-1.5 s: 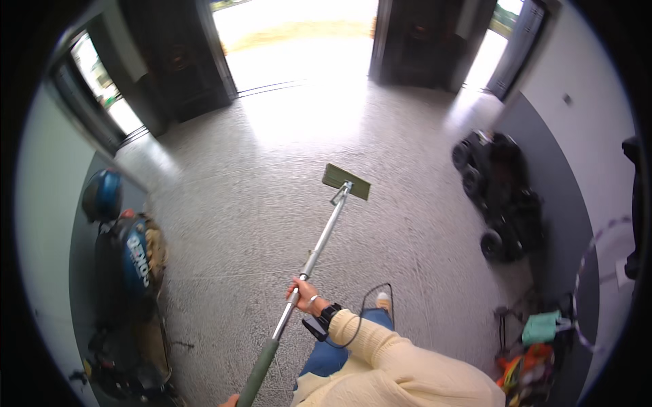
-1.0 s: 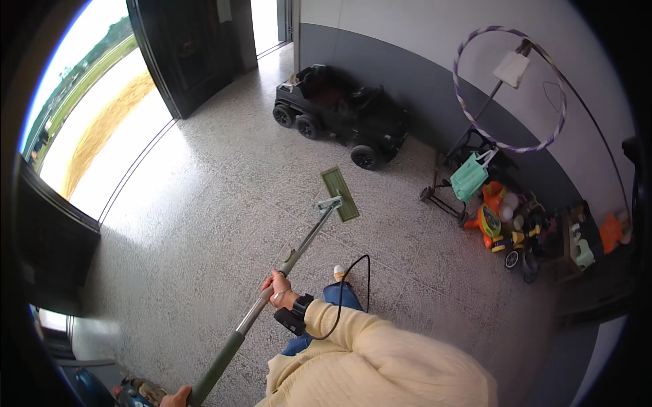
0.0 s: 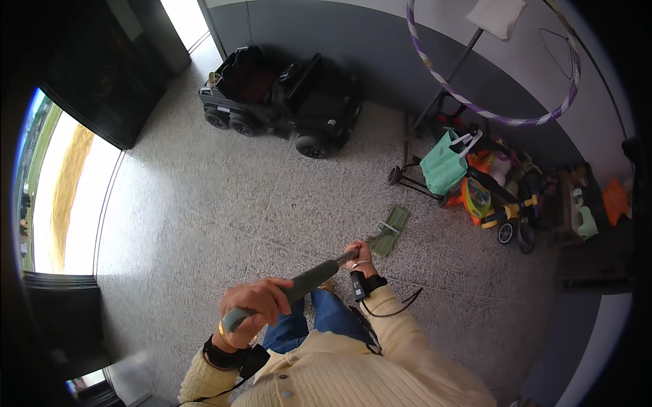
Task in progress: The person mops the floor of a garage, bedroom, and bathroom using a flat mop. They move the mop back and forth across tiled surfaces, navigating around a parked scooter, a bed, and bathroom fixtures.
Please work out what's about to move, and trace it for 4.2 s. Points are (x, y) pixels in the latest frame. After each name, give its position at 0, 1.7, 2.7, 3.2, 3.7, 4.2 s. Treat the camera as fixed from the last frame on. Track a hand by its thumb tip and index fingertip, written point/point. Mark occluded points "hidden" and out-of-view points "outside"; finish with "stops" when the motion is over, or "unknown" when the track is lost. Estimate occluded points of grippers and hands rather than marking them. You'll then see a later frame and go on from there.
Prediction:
green flat mop: (341, 259) (153, 240) (392, 82) (418, 70) (412, 65) (406, 62)
right hand: (359, 237)/(358, 243) (194, 232)/(194, 236) (385, 118)/(389, 122) (406, 109)/(408, 112) (397, 106)/(400, 109) (389, 104)/(392, 108)

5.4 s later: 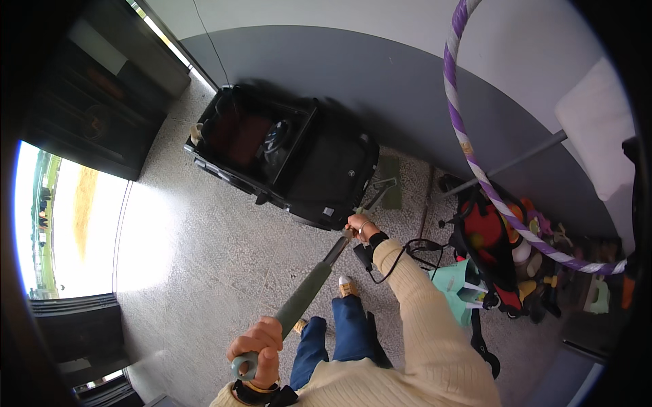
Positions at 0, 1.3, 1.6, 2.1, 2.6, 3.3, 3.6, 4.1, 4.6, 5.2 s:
green flat mop: (335, 251) (220, 376) (184, 358) (151, 307) (127, 329) (121, 350) (130, 343) (130, 286) (113, 276) (100, 295)
left hand: (268, 347)/(264, 351) outside outside (96, 350)/(104, 356) (81, 363)/(89, 371) (91, 395)/(100, 400) (103, 394)/(110, 397) (90, 330)/(91, 331) (66, 302)/(72, 310) (61, 300)/(64, 307)
right hand: (349, 219)/(347, 224) (257, 327)/(258, 330) (221, 310)/(223, 313) (197, 275)/(198, 277) (162, 312)/(162, 313) (150, 329)/(150, 330) (160, 312)/(160, 313) (169, 259)/(169, 261) (153, 260)/(153, 261) (131, 293)/(132, 292)

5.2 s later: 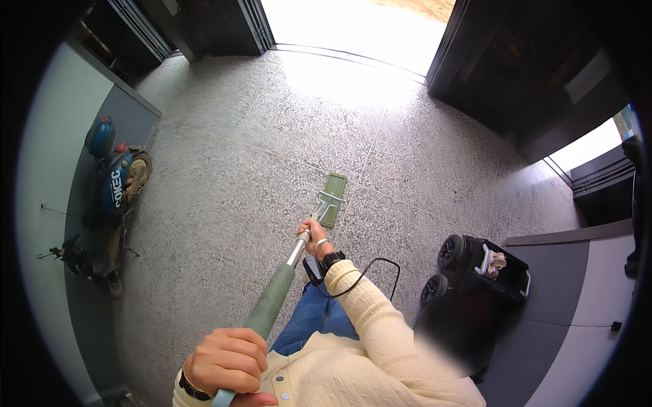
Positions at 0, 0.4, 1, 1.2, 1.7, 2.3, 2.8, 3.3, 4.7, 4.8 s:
green flat mop: (298, 249) (269, 258) (417, 226) (439, 207) (400, 149) (371, 132) (443, 140) (517, 171) (376, 130) (342, 130)
left hand: (276, 403)/(251, 394) (110, 343)/(119, 338) (394, 231)/(373, 221) (461, 187)/(438, 180) (480, 91)/(455, 86) (401, 47)/(366, 62) (410, 82)/(398, 94) (531, 132)/(525, 131) (345, 46)/(348, 79) (301, 40)/(304, 79)
right hand: (304, 221)/(306, 223) (306, 233)/(305, 235) (415, 229)/(412, 232) (424, 221)/(424, 223) (371, 170)/(368, 171) (354, 153)/(353, 155) (444, 158)/(442, 160) (503, 192)/(504, 193) (372, 158)/(375, 160) (342, 159)/(345, 161)

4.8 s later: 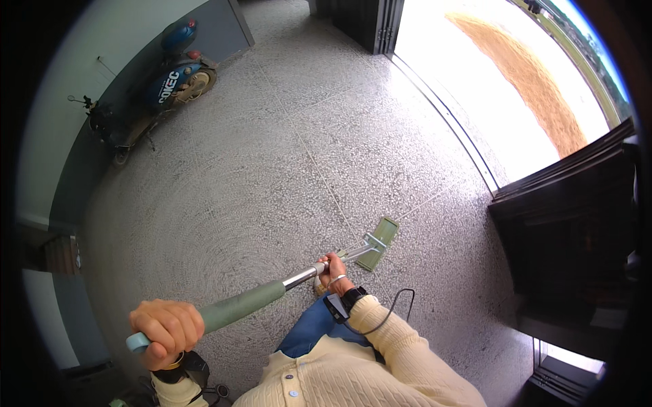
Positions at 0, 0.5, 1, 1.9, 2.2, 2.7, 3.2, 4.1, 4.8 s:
green flat mop: (304, 276) (247, 170) (268, 186) (280, 128) (280, 140) (276, 302) outside (240, 264) (279, 133)
left hand: (159, 351)/(171, 355) (167, 225)/(171, 215) (235, 259)/(237, 270) (285, 164)/(276, 173) (285, 193)/(277, 202) outside unknown
right hand: (327, 253)/(328, 256) (270, 172)/(273, 177) (278, 180)/(278, 185) (283, 120)/(285, 123) (282, 131)/(284, 133) (273, 277)/(276, 279) (297, 396)/(302, 396) (258, 245)/(260, 246) (287, 127)/(289, 126)

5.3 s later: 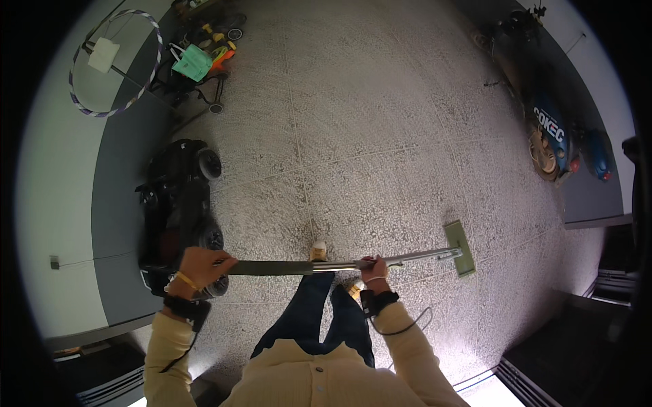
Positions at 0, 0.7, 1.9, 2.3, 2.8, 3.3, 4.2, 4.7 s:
green flat mop: (343, 266) (157, 211) (465, 139) (510, 182) (510, 202) (407, 108) (391, 45) (509, 83)
left hand: (235, 262)/(230, 261) (74, 233)/(66, 247) (438, 62)/(434, 58) (509, 124)/(502, 118) (507, 149)/(501, 148) (323, 26)/(316, 29) outside (497, 13)/(495, 13)
right hand: (378, 255)/(374, 257) (199, 197)/(195, 204) (463, 170)/(460, 167) (502, 209)/(500, 207) (504, 224)/(503, 225) (421, 131)/(417, 133) (393, 64)/(389, 69) (499, 111)/(497, 110)

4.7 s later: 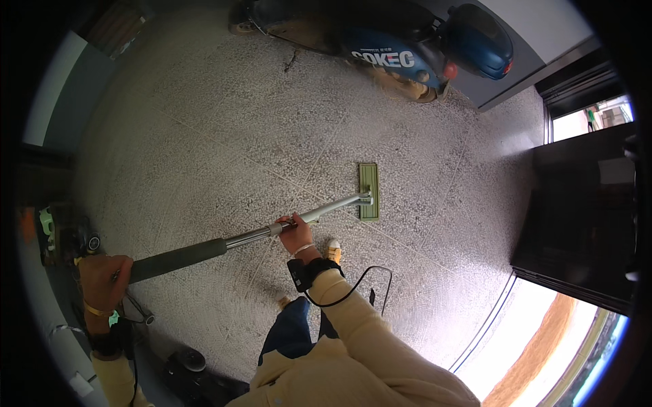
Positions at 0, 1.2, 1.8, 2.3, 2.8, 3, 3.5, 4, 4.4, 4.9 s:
green flat mop: (260, 234) (340, 222) (126, 237) (117, 214) (201, 125) (274, 96) (409, 114) (391, 130) (205, 165) (115, 292)
left hand: (125, 261)/(125, 262) (218, 227)/(214, 231) (52, 300)/(54, 312) (44, 258)/(42, 268) (84, 123)/(81, 128) (161, 55)/(157, 58) (365, 50)/(351, 49) (319, 77)/(309, 81) (80, 195)/(79, 201) (65, 358)/(68, 364)
right hand: (295, 212)/(293, 217) (364, 209)/(364, 215) (158, 209)/(159, 215) (146, 200)/(148, 205) (238, 133)/(238, 135) (304, 117)/(299, 117) (415, 140)/(414, 140) (404, 150)/(404, 151) (247, 158)/(247, 161) (139, 273)/(140, 277)

